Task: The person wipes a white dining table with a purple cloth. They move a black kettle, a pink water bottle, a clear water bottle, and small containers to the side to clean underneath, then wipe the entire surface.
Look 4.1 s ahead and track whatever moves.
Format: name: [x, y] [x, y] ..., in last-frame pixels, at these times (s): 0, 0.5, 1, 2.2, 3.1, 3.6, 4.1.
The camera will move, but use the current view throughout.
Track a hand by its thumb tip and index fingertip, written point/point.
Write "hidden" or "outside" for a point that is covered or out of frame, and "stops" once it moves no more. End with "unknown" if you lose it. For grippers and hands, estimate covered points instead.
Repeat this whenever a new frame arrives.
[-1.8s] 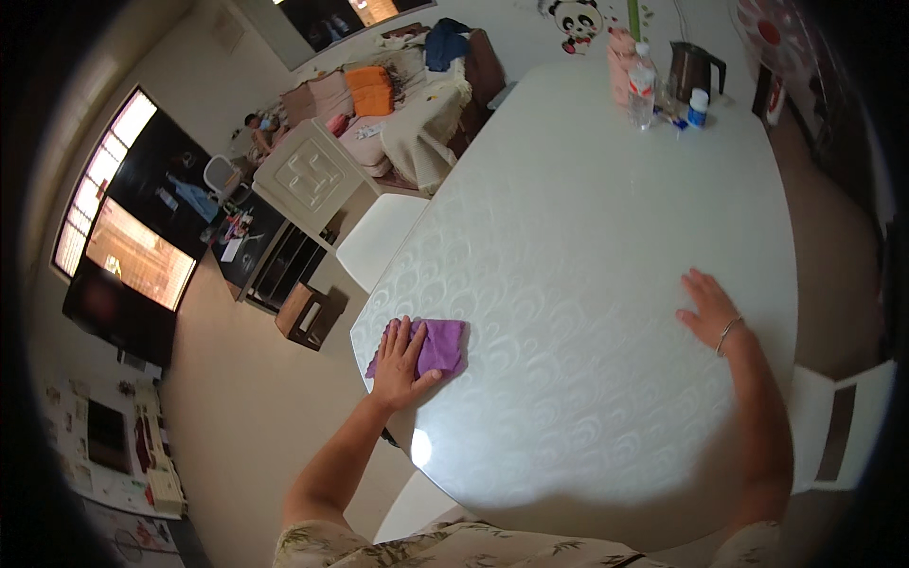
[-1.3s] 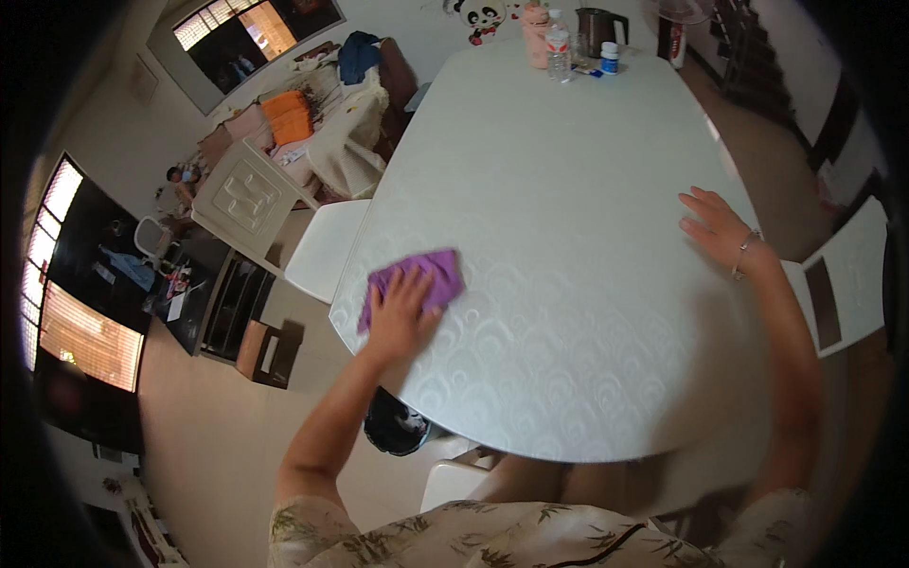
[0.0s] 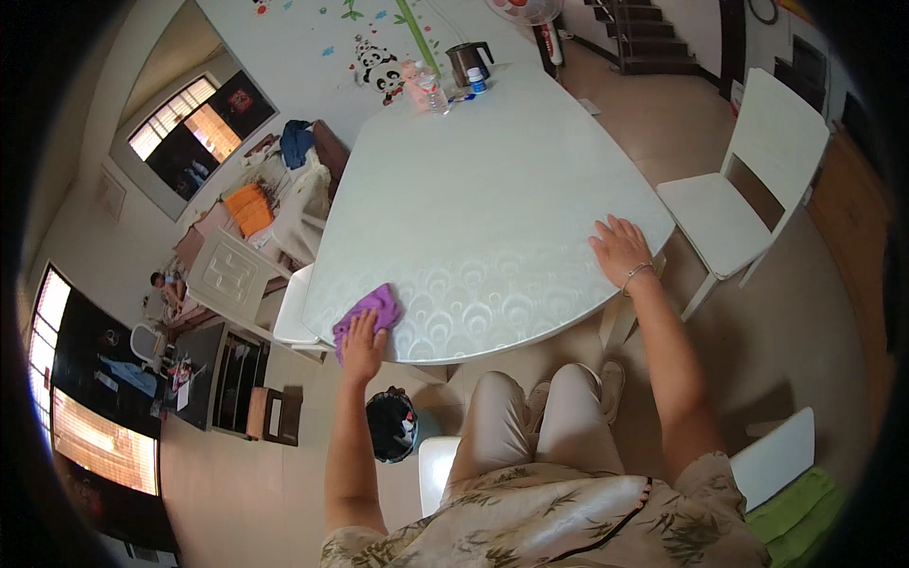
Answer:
purple cloth: [366, 318] [382, 309] [333, 270] [440, 306] [359, 283] [362, 259] [364, 254]
left hand: [384, 333]/[375, 309] [400, 323]/[391, 297] [349, 270]/[341, 256] [449, 324]/[454, 298] [371, 293]/[367, 272] [373, 277]/[367, 255] [373, 272]/[368, 250]
right hand: [593, 240]/[600, 223] [601, 248]/[607, 226] [608, 256]/[615, 231] [608, 253]/[615, 226] [616, 256]/[622, 231] [624, 268]/[626, 238] [613, 259]/[619, 232]

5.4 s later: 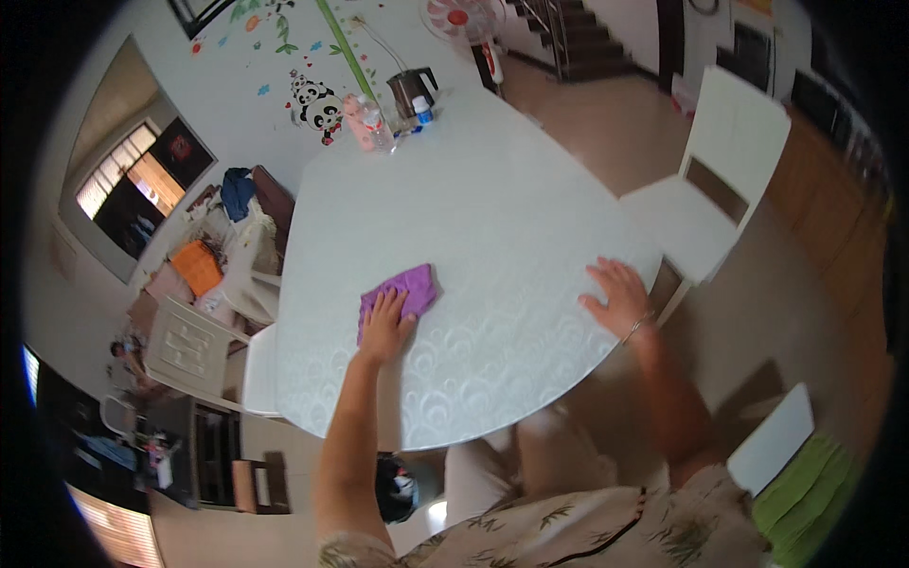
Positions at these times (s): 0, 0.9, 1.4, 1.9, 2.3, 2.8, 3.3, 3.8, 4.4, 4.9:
purple cloth: [399, 300] [485, 359] [393, 388] [309, 362] [452, 364] [438, 375] [494, 333] [453, 274] [451, 310] [523, 300]
left hand: [413, 317]/[404, 291] [499, 387]/[496, 349] [415, 412]/[401, 380] [333, 369]/[313, 352] [479, 393]/[469, 354] [378, 392]/[366, 366] [386, 397]/[371, 376] [378, 405]/[373, 404] [367, 401]/[365, 399] [372, 400]/[366, 396]
right hand: [585, 299]/[593, 268] [577, 294]/[585, 265] [588, 295]/[592, 264] [592, 292]/[596, 262] [585, 291]/[592, 262] [471, 386]/[447, 360] [496, 374]/[472, 344] [447, 303]/[435, 281] [448, 350]/[432, 322] [506, 339]/[497, 308]

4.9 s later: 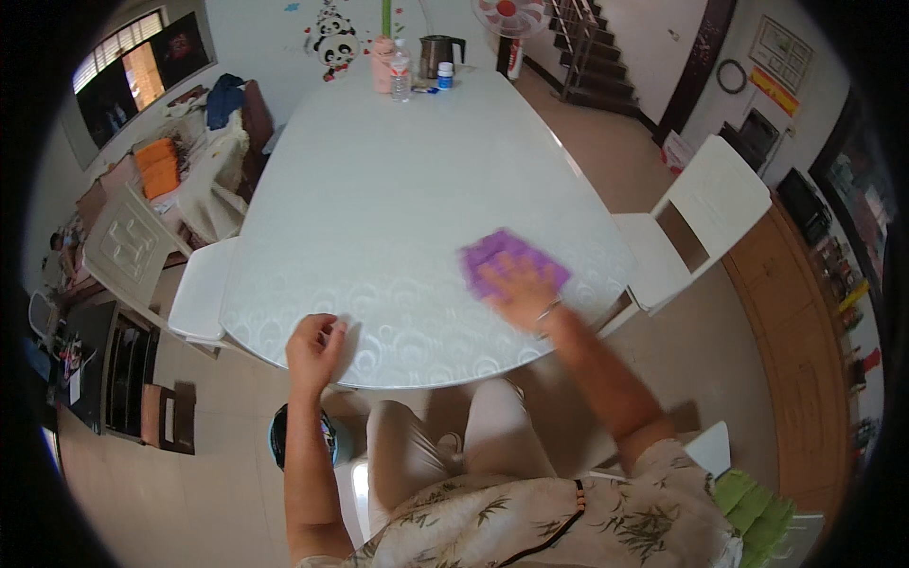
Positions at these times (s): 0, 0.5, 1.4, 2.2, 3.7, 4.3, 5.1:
purple cloth: [513, 267] [601, 268] [569, 196] [477, 297] [442, 206] [453, 331] [399, 324]
right hand: [488, 299]/[484, 268] [588, 283]/[588, 264] [553, 204]/[554, 189] [485, 336]/[459, 311] [430, 224]/[428, 203] [469, 331]/[462, 319] [410, 362]/[395, 326]

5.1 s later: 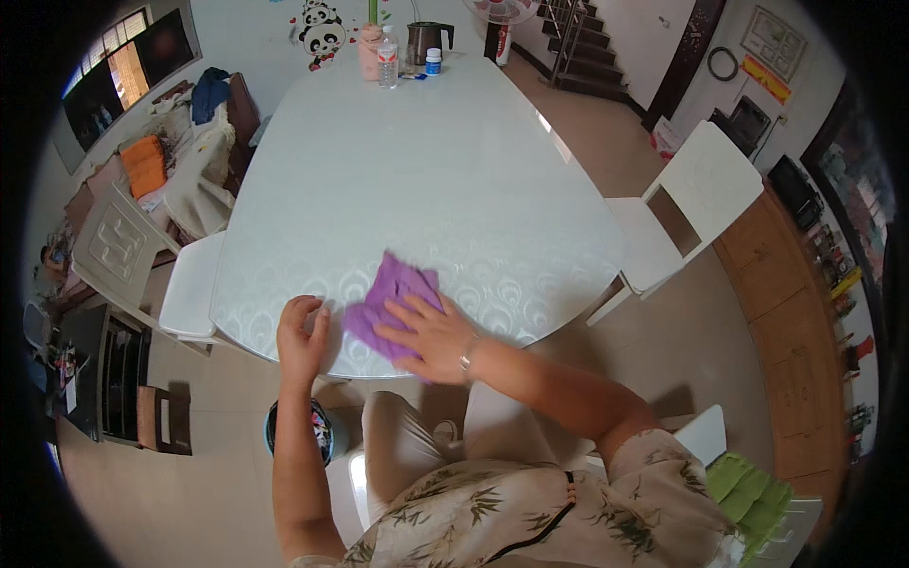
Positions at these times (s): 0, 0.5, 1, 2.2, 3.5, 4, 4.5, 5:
purple cloth: [396, 310] [452, 292] [523, 306] [385, 332] [375, 356] [383, 360] [294, 337] [261, 319]
left hand: [326, 311]/[321, 303] [327, 308]/[322, 302] [329, 311]/[323, 303] [309, 302]/[310, 293] [396, 387]/[408, 343] [402, 382]/[410, 352] [300, 337]/[264, 325] [260, 314]/[229, 306]
right hand: [408, 349]/[392, 312] [456, 333]/[444, 301] [517, 347]/[505, 314] [393, 382]/[371, 351] [519, 293]/[520, 271] stops

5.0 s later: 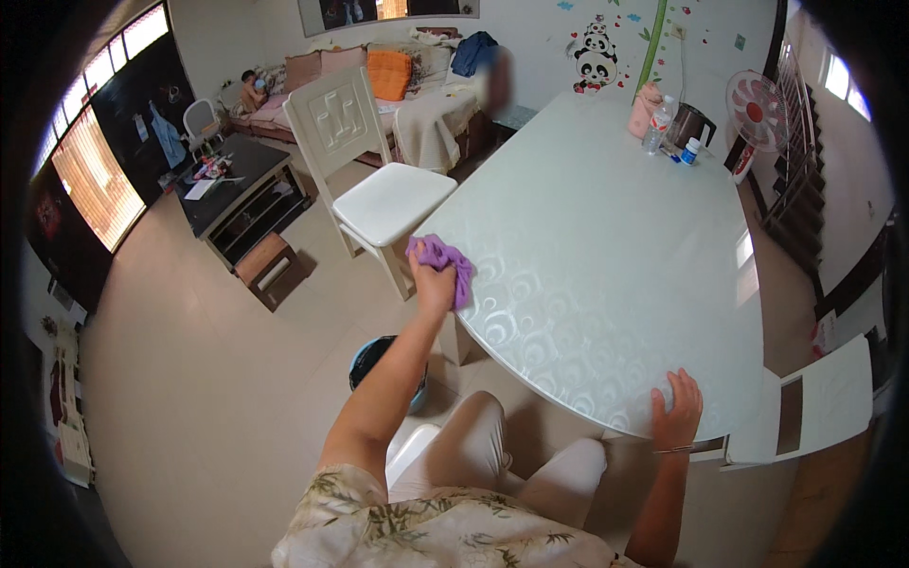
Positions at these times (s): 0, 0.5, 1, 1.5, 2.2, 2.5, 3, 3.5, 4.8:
purple cloth: [443, 268] [483, 321] [426, 250] [485, 189] [420, 253] [439, 232] [593, 266] [539, 295] [484, 320]
left hand: [446, 265]/[423, 239] [497, 324]/[458, 296] [433, 245]/[421, 220] [490, 181]/[484, 171] [434, 246]/[419, 222] [451, 230]/[438, 205] [615, 283]/[625, 268] [553, 318]/[573, 287] [497, 322]/[476, 299]

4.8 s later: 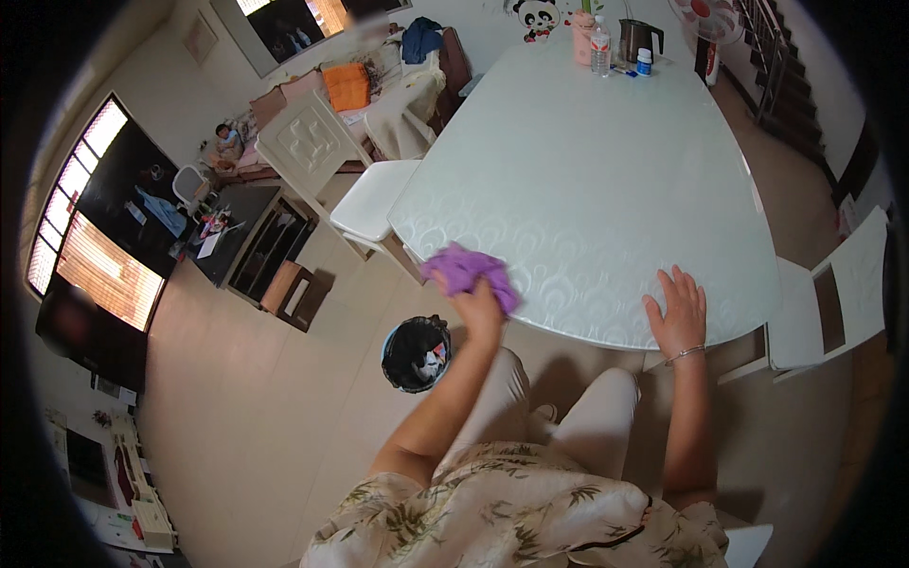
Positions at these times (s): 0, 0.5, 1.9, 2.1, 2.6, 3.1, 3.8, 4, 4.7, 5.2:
purple cloth: [470, 277] [442, 265] [611, 313] [553, 300] [581, 280] [679, 258] [664, 316] [569, 299] [684, 321] [727, 313]
left hand: [481, 275]/[455, 259] [449, 261]/[425, 245] [608, 348]/[638, 310] [551, 347]/[584, 285] [527, 258]/[537, 215] [494, 249]/[491, 235] [494, 248]/[491, 233] [488, 243]/[485, 230] stops
right hand: [649, 301]/[665, 274] [644, 301]/[660, 275] [689, 291]/[694, 269] [682, 292]/[686, 271] [663, 292]/[672, 271] [650, 267]/[660, 238] [641, 359]/[646, 318] [550, 338]/[541, 302] [656, 353]/[661, 325] [716, 327]/[743, 307]

